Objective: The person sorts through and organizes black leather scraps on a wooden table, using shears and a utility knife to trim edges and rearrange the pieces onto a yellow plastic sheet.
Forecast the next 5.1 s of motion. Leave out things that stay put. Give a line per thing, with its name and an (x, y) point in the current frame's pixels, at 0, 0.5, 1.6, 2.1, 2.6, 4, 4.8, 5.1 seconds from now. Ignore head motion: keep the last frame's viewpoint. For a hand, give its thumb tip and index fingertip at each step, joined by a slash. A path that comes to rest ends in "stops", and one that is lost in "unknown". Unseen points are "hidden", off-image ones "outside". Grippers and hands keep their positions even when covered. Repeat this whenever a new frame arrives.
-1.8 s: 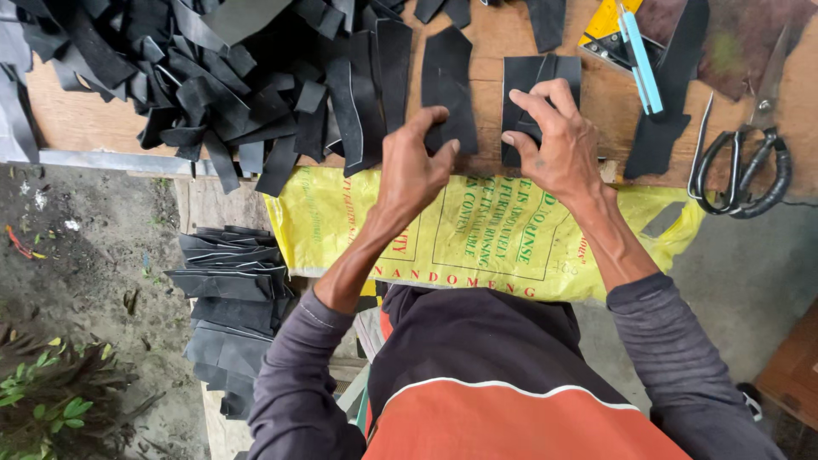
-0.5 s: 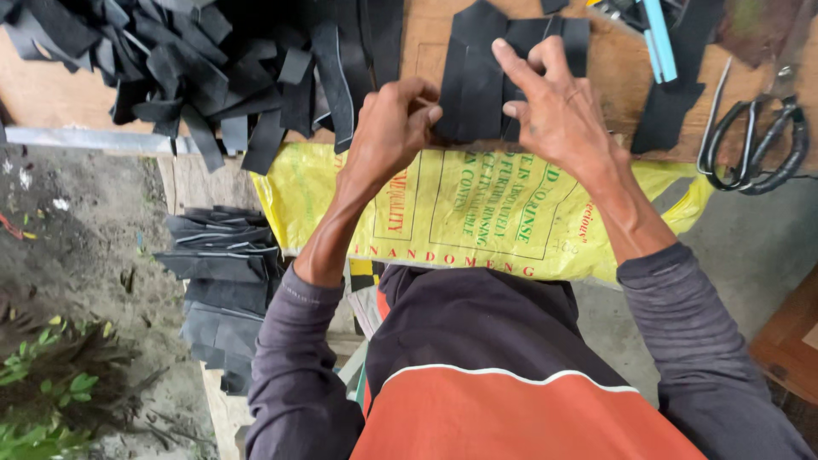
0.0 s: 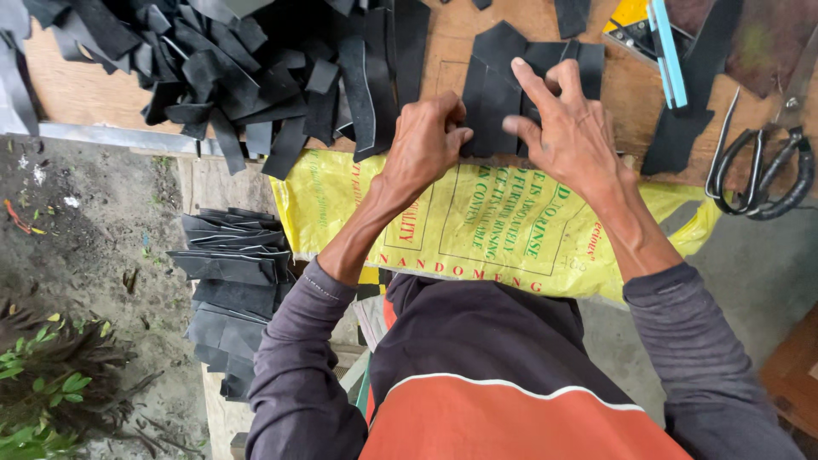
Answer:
wide black leather piece with pointed end: (493, 89) (459, 91) stops
gray-olive rectangular leather strip: outside outside outside hidden hidden (422, 53) (416, 74) (411, 71)
small black leather scrap: hidden hidden (607, 64) outside hidden hidden hidden hidden
left hand: (468, 131)/(458, 112) (414, 136)/(416, 115) (371, 103)/(367, 59) unknown
right hand: (509, 127)/(519, 65) (513, 118)/(542, 52) (595, 70)/(598, 34) (724, 19)/(719, 4) (691, 36)/(687, 21) (469, 43)/(449, 35) (450, 75)/(441, 35) (431, 112)/(434, 38)

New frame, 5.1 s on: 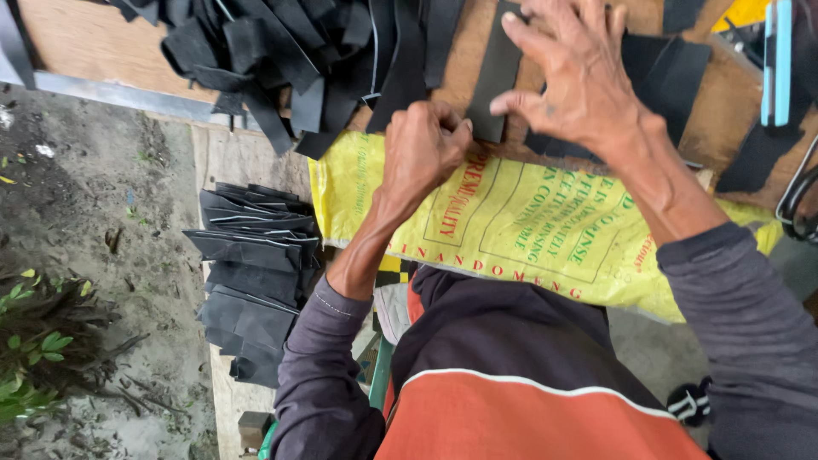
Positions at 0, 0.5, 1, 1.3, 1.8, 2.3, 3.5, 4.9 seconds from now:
long black leather strip with pale edge: hidden hidden hidden hidden hidden outside (514, 80) (538, 117)
left hand: (469, 119)/(459, 132) (469, 135)/(478, 110) (479, 132)/(497, 97) (482, 125)/(501, 104) (413, 167)/(411, 148) (427, 162)/(430, 149) (512, 10)/(514, 12) (554, 45)/(556, 31)
right hand: (499, 114)/(515, 30) (500, 131)/(520, 12) (596, 80)/(648, 15) (623, 289)/(635, 270) (701, 185)/(710, 178) outside (507, 151)/(493, 121) (526, 185)/(519, 198)

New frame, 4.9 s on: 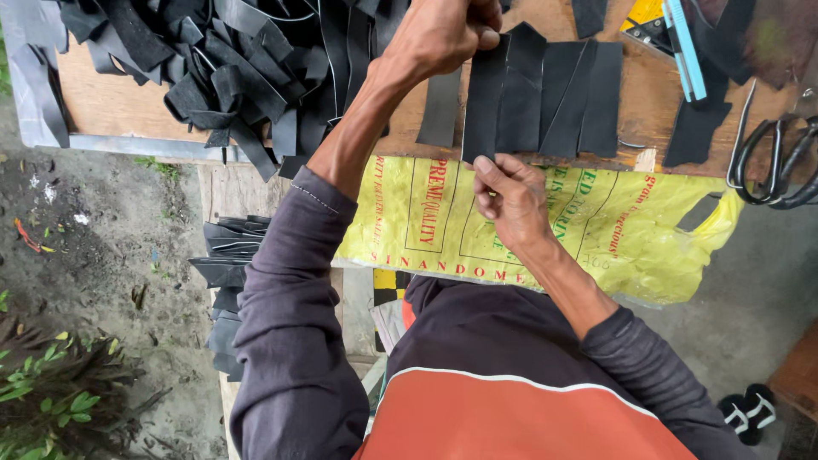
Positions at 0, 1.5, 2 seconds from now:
long black leather strip with pale edge: (483, 100) (495, 78) (512, 84)
left hand: (489, 38)/(489, 25) (477, 141)/(483, 160) (419, 118)/(413, 99)
right hand: (480, 160)/(477, 173) (513, 6)/(520, 9) (540, 1)/(536, 11)

